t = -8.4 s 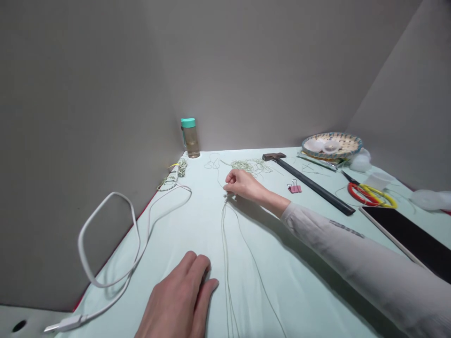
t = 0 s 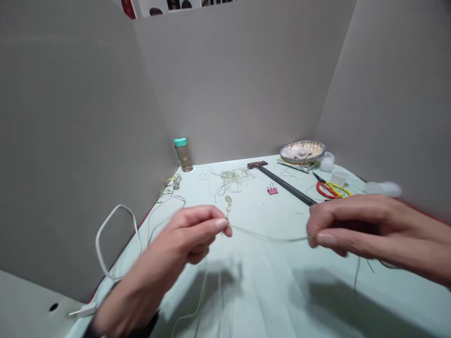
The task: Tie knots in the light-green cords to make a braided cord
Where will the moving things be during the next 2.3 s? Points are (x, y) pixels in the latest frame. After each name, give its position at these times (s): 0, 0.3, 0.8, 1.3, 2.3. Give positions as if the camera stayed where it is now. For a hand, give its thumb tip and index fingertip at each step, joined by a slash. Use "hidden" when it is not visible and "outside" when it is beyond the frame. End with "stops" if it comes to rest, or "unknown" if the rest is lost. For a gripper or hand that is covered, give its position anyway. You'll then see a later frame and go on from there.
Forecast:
light-green braided cord with beads: (228, 218) (232, 226) (222, 215) (216, 204) (217, 206)
right hand: (305, 237)/(321, 258) (261, 213)/(258, 215) (217, 201)/(218, 205) (208, 191)/(211, 193) (213, 200)/(214, 198)

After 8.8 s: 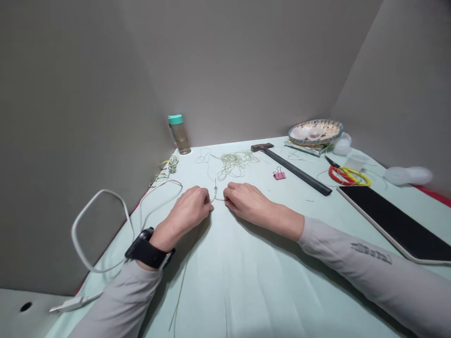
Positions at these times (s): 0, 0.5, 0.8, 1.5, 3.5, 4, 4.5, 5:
left hand: (212, 203)/(207, 203) (209, 211)/(213, 208) (207, 214)/(215, 211) (193, 220)/(216, 216) unknown
right hand: (225, 204)/(229, 199) (238, 207)/(222, 207) (239, 210)/(219, 211) (239, 212)/(220, 215) unknown

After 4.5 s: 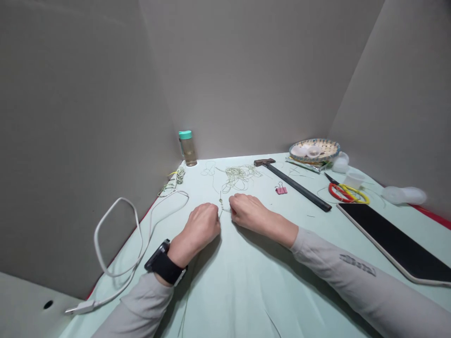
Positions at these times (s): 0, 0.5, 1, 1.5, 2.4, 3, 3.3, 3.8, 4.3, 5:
left hand: (223, 220)/(218, 220) (220, 212)/(217, 216) (220, 213)/(216, 219) (222, 214)/(218, 221) (231, 217)/(226, 227) (230, 218)/(222, 227) (225, 207)/(223, 214) (230, 210)/(229, 213) (223, 204)/(222, 207) (230, 206)/(231, 206)
right hand: (228, 214)/(230, 208) (229, 217)/(234, 219) (228, 214)/(232, 217) (223, 209)/(228, 217) (221, 209)/(222, 216) (221, 208)/(220, 212) stops

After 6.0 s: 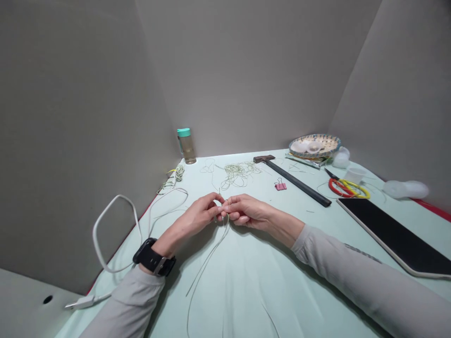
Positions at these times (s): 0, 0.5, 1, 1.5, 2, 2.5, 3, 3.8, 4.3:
light-green braided cord with beads: (223, 210) (222, 206) (222, 207) (224, 208) (221, 200) stops
left hand: (227, 204)/(227, 206) (228, 210)/(225, 215) (228, 212)/(224, 218) (231, 213)/(226, 220) (231, 210)/(226, 219) (228, 211)/(222, 220) (226, 211)/(221, 219) (225, 209)/(219, 215) (225, 209)/(221, 215)
right hand: (219, 202)/(219, 208) (219, 206)/(218, 212) (224, 213)/(228, 220) (261, 196)/(268, 198) (222, 211)/(223, 212) (223, 212)/(226, 214) (223, 213)/(225, 214) (222, 213)/(223, 213) (222, 213)/(222, 210)

